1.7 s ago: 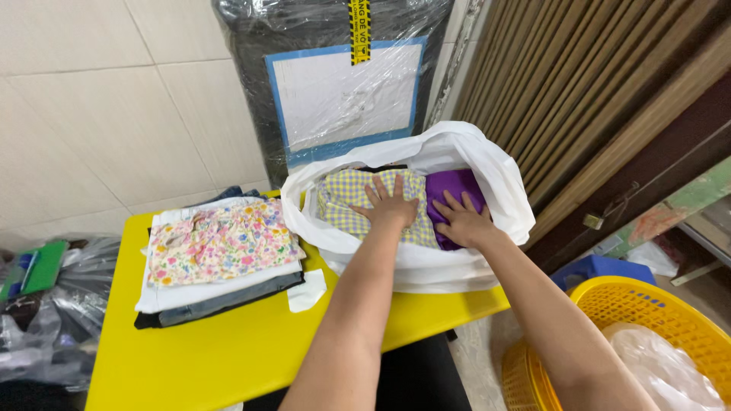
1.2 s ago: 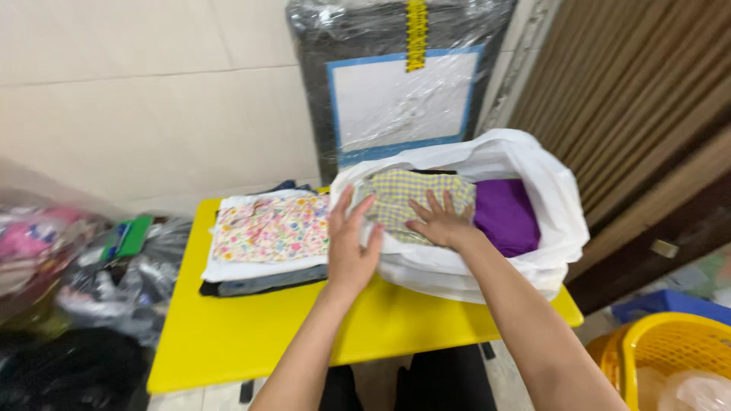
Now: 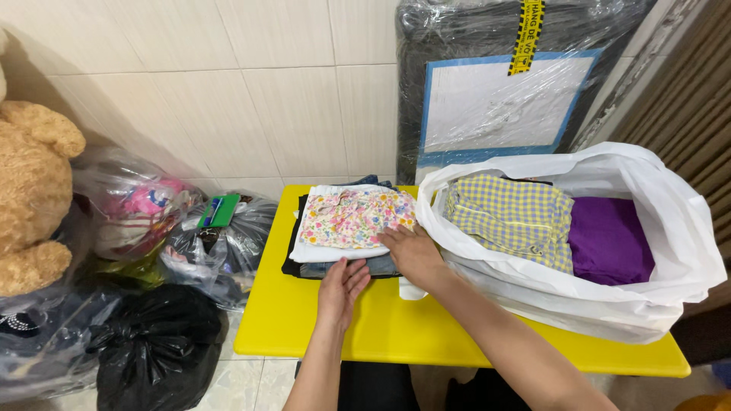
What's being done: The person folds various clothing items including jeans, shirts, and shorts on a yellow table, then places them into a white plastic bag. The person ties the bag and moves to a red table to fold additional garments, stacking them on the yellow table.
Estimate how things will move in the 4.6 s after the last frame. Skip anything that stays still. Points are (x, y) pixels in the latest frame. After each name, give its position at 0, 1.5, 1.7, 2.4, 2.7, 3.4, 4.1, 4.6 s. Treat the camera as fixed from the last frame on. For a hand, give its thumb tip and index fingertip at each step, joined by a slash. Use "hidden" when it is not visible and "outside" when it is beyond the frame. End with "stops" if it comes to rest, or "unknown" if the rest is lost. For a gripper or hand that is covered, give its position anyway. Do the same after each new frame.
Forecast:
folded floral and white garments: (354, 220) (405, 323) (448, 337) (559, 246) (601, 237) (617, 231) (608, 221) (604, 237)
white plastic bag: (565, 245) (565, 245) (565, 245) (565, 245) (565, 245) (556, 229) (556, 226) (564, 230)
left hand: (341, 261)/(351, 259) (386, 331)/(384, 287) (424, 346)/(426, 294) (504, 240)/(504, 196) (558, 215)/(559, 183) (596, 309)/(641, 255) (646, 284)/(656, 260) (567, 217)/(563, 193)
right hand: (394, 255)/(380, 236) (438, 301)/(404, 300) (480, 331)/(445, 323) (622, 264)/(611, 225) (656, 232)/(630, 230) (667, 295)/(685, 306) (688, 288)/(682, 278) (625, 243)/(619, 219)

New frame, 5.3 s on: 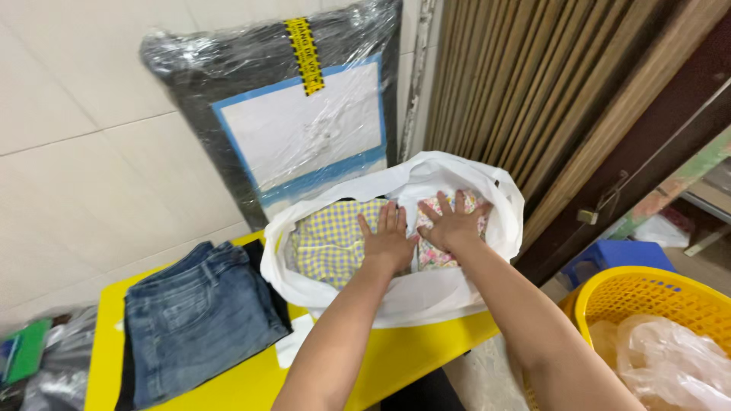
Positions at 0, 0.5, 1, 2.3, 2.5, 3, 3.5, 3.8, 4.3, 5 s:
blue denim shorts: (203, 320) (203, 320) (203, 320) (203, 320) (203, 320) (203, 320) (203, 320) (190, 353) outside (307, 314)
left hand: (416, 235)/(402, 208) (399, 233)/(390, 205) (462, 227)/(445, 193) (368, 279)/(346, 242) (294, 342)/(262, 311) outside outside (167, 405)/(191, 375) outside (245, 377)/(261, 338)
right hand: (420, 230)/(422, 205) (413, 244)/(409, 218) (428, 168)/(421, 128) (362, 258)/(359, 221) (353, 252)/(353, 200) (216, 395)/(176, 344) (219, 360)/(184, 337) outside/(169, 383) (252, 373)/(264, 326) (457, 274)/(383, 272)

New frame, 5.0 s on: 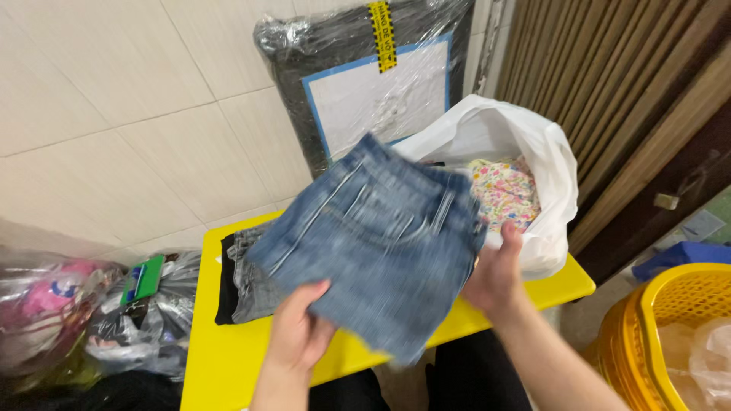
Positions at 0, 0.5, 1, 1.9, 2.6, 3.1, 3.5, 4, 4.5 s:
blue denim shorts: (371, 245) (432, 196) (430, 197) (416, 197) (417, 204) stops
gray denim shorts: (251, 280) (251, 280) (251, 280) (251, 280) (251, 280) (251, 280) (251, 280) (240, 272) (241, 331)
white plastic bag: (503, 188) (503, 188) (503, 188) (456, 200) (460, 199) (462, 205) stops
left hand: (321, 284)/(332, 262) (365, 203)/(386, 200) (380, 229)/(385, 230) (347, 232)/(351, 227) (337, 243)/(346, 236) (288, 318)/(270, 286) (289, 318)/(270, 288) (266, 315)/(279, 303) (231, 367)/(239, 344)
right hand: (509, 222)/(439, 220) (472, 166)/(489, 142) (461, 169)/(480, 148) (380, 214)/(375, 188) (391, 232)/(382, 212) (311, 327)/(287, 286) (324, 299)/(294, 276) (300, 301)/(281, 285) (314, 299)/(326, 266)

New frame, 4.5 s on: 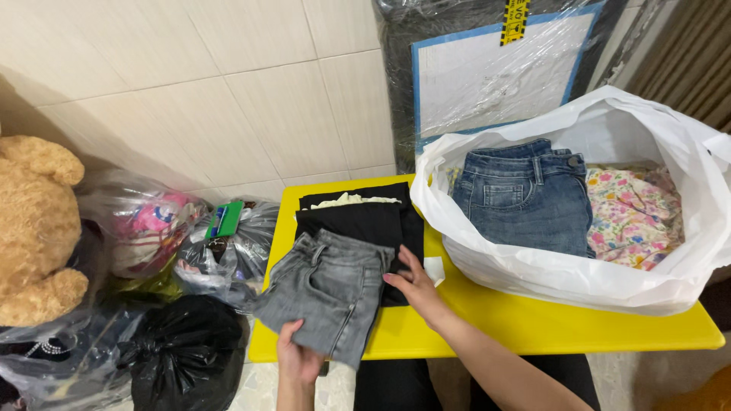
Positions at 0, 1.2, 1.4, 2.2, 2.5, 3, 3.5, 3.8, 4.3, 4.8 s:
gray denim shorts: (326, 297) (548, 291) (573, 202) (535, 197) (528, 189) (528, 205) stops
white plastic bag: (573, 208) (573, 208) (573, 208) (564, 205) (563, 206) (560, 211) (553, 211) (545, 205) (557, 205) (557, 205)
left hand: (299, 322)/(306, 302) (450, 276)/(465, 246) (519, 215)/(518, 188) (422, 233)/(407, 224) (434, 223)/(430, 209) (417, 160)/(371, 141) (439, 139)/(433, 135) (445, 125)/(432, 119) (322, 258)/(299, 237) (313, 291)/(285, 276)
right hand: (387, 277)/(401, 246) (671, 341)/(646, 279) (679, 190)/(674, 140) (501, 265)/(479, 199) (503, 247)/(474, 200) (490, 226)/(473, 185) (478, 210)/(481, 159) (478, 212)/(471, 174) (469, 243)/(458, 207) (382, 266)/(383, 230)

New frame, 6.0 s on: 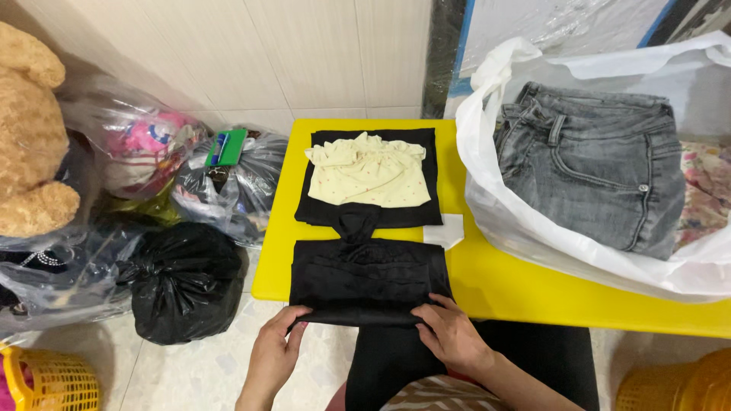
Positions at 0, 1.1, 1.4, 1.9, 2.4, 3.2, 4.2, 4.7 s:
black satin garment: (368, 280) (371, 276) (367, 279) (370, 288) (389, 283) (523, 376) outside outside
left hand: (304, 322)/(305, 311) (351, 263)/(348, 234) (358, 260)/(356, 250) (343, 252)/(333, 238) (348, 316)/(340, 256) (334, 274)/(340, 261) (694, 210)/(681, 176) (682, 213)/(659, 196)
right hand: (417, 328)/(414, 314) (391, 272)/(386, 228) (381, 286)/(368, 235) (375, 271)/(379, 232) (401, 321)/(380, 267) (471, 312)/(457, 280) outside (672, 110)/(668, 112)

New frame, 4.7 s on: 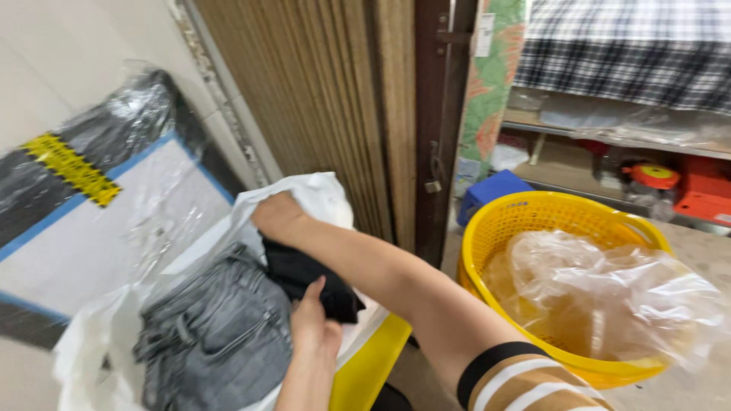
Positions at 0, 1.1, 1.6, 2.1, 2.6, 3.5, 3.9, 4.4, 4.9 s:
black satin garment: (308, 277) (296, 261) (305, 259) (296, 259) (297, 259) (324, 263) (326, 257) (294, 276) (294, 276)
white plastic bag: (223, 308) (228, 329) (251, 316) (251, 316) (248, 315) (260, 314) (262, 312) (289, 283) (289, 283)
left hand: (320, 279)/(309, 274) (317, 296)/(319, 295) (359, 300)/(338, 264) (328, 292)/(330, 287) (338, 307)/(355, 302) (327, 233)/(312, 224) (320, 229)/(289, 226) outside/(219, 398) outside
right hand: (264, 223)/(266, 222) (362, 255)/(363, 242) (304, 247)/(284, 238) (315, 255)/(295, 230) (366, 286)/(357, 281) (330, 172)/(311, 153) (332, 179)/(314, 160) (367, 301)/(366, 261) outside

